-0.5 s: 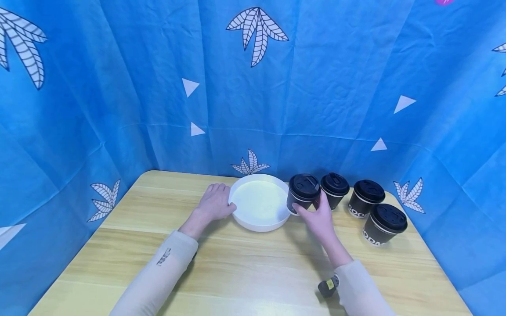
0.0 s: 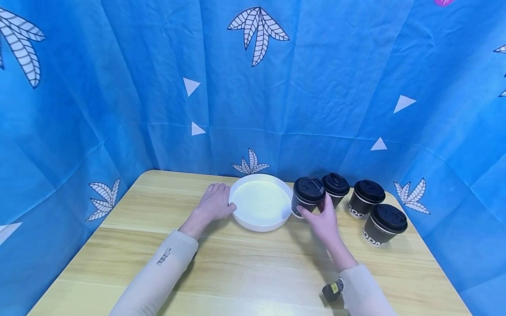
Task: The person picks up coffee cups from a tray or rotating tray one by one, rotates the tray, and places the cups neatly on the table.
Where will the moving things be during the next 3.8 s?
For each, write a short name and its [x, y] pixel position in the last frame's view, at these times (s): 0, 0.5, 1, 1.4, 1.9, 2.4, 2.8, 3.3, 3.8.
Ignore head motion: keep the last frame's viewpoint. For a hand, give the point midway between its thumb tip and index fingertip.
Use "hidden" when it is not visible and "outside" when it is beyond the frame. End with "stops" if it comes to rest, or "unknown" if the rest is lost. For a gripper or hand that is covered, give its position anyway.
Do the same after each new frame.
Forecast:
black lidded paper coffee cup: [306, 197] [311, 200] [316, 203] [322, 206] [328, 209] [334, 211] [338, 214] [340, 215] hidden
right hand: [305, 198] [310, 202] [315, 204] [321, 208] [327, 210] [334, 213] [338, 214] [341, 215] unknown

